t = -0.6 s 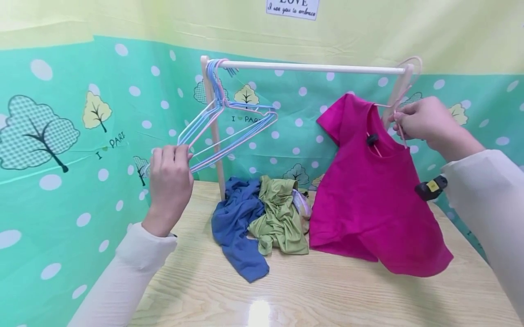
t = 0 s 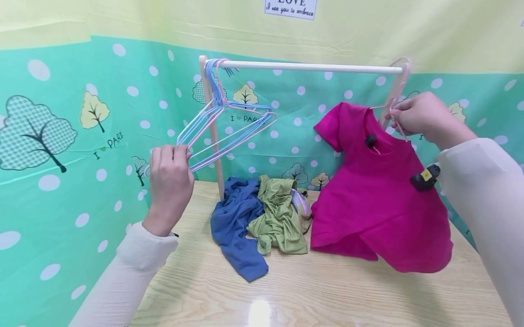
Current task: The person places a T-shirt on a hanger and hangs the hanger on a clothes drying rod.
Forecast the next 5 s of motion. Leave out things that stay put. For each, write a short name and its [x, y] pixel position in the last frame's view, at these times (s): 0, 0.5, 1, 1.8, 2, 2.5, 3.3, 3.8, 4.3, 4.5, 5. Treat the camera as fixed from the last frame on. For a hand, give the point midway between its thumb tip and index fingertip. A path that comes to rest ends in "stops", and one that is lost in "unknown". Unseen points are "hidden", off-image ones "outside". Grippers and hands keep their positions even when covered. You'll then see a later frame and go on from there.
magenta T-shirt: [377, 195] [384, 201] [386, 201] [390, 196] stops
pink wire hanger: [224, 124] [223, 124] [225, 121] [229, 117] [231, 116] [243, 128] [259, 148] [260, 153] [264, 154] stops
left hand: [181, 150] [177, 150] [179, 149] [183, 150] [183, 150] [194, 160] [206, 174] [209, 177] [216, 177] stops
right hand: [386, 114] [386, 123] [390, 114] [349, 144] [340, 151] [319, 169] [294, 182] [289, 180] [292, 175] [282, 191] [306, 196]

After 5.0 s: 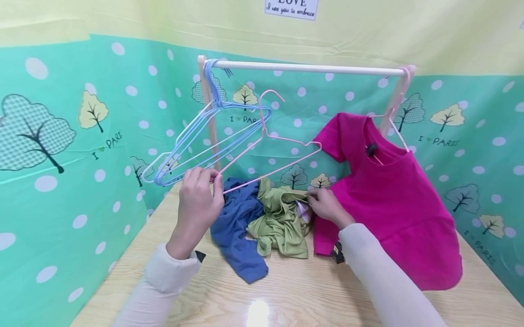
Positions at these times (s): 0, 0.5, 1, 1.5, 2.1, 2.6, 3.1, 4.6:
pink wire hanger: [263, 154] [269, 160] [272, 164] [272, 163] [273, 164] [273, 163] [275, 165] [268, 163]
olive green T-shirt: [281, 221] [281, 218] [283, 215] [284, 212] stops
right hand: [305, 197] [311, 189] [319, 178] [329, 171] [328, 167] [326, 162] [325, 156] [311, 153]

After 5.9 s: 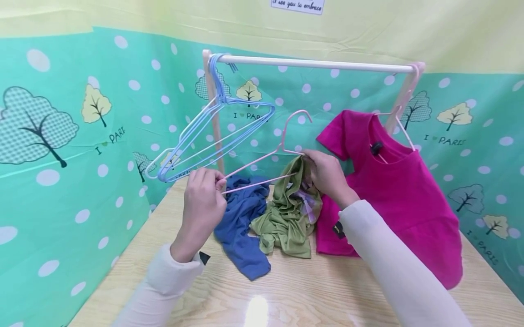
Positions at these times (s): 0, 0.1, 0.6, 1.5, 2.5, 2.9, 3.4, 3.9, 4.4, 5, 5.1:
pink wire hanger: [278, 164] [279, 164] [283, 162] [289, 159] [289, 161] [292, 161] [296, 159] [305, 153] [313, 150] [317, 154] [317, 154]
olive green T-shirt: [290, 210] [290, 210] [290, 205] [292, 203] [295, 204] [298, 205] [303, 205] [299, 205] [291, 203] [275, 199] [274, 199]
left hand: [218, 181] [218, 181] [223, 182] [231, 174] [286, 188] [292, 187] [297, 204] [285, 211] [268, 198] [245, 177] [243, 175]
right hand: [299, 155] [299, 156] [287, 150] [290, 146] [293, 151] [296, 150] [301, 147] [312, 142] [319, 140] [324, 148] [324, 149]

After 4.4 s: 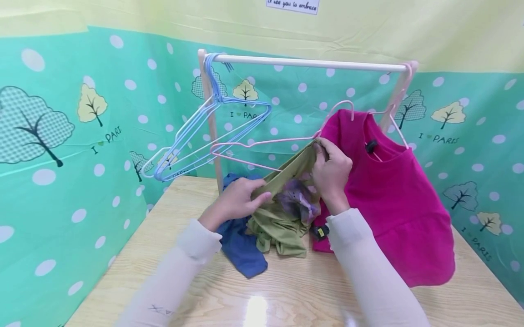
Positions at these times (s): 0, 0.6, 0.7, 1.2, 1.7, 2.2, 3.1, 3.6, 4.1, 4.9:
pink wire hanger: [308, 149] [312, 153] [313, 153] [312, 159] [303, 171] [303, 172] [310, 170] [309, 170] [316, 166] [308, 169]
olive green T-shirt: [287, 202] [271, 197] [270, 197] [265, 197] [265, 208] [264, 207] [266, 201] [270, 205] [266, 192] [259, 196]
left hand: [264, 196] [241, 176] [238, 174] [233, 166] [248, 177] [237, 162] [222, 166] [242, 169] [221, 154] [206, 166]
right hand: [314, 139] [319, 147] [319, 148] [318, 153] [306, 168] [308, 169] [316, 167] [314, 167] [321, 165] [312, 167]

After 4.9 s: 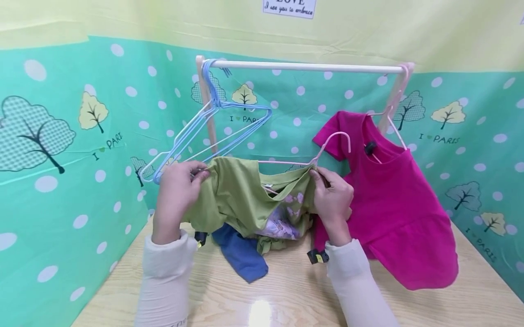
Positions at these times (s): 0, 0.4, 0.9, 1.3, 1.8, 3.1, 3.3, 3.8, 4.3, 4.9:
pink wire hanger: [306, 171] [305, 171] [300, 173] [297, 174] [287, 176] [267, 162] [264, 160] [262, 158] [267, 159] [273, 162]
olive green T-shirt: [258, 199] [260, 203] [265, 207] [266, 209] [263, 210] [259, 203] [259, 202] [258, 201] [259, 203] [263, 204]
left hand: [205, 170] [217, 167] [231, 172] [243, 176] [249, 176] [225, 162] [223, 162] [219, 162] [225, 163] [231, 166]
right hand: [310, 169] [309, 170] [304, 170] [301, 171] [290, 174] [310, 170] [313, 170] [323, 167] [306, 165] [282, 158]

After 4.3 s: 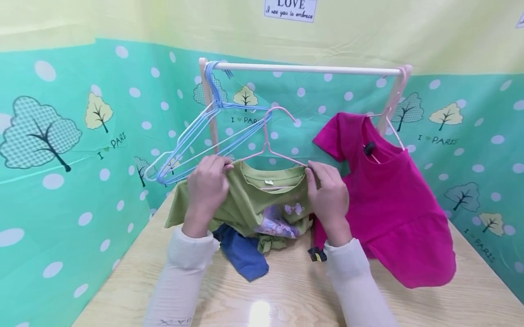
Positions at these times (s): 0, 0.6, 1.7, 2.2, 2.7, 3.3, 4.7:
pink wire hanger: [268, 159] [274, 162] [280, 152] [283, 149] [283, 149] [274, 151] [263, 151]
left hand: [227, 163] [233, 165] [213, 172] [211, 168] [222, 167] [238, 161] [229, 156]
right hand: [306, 165] [282, 158] [291, 149] [294, 146] [294, 146] [285, 148] [316, 160]

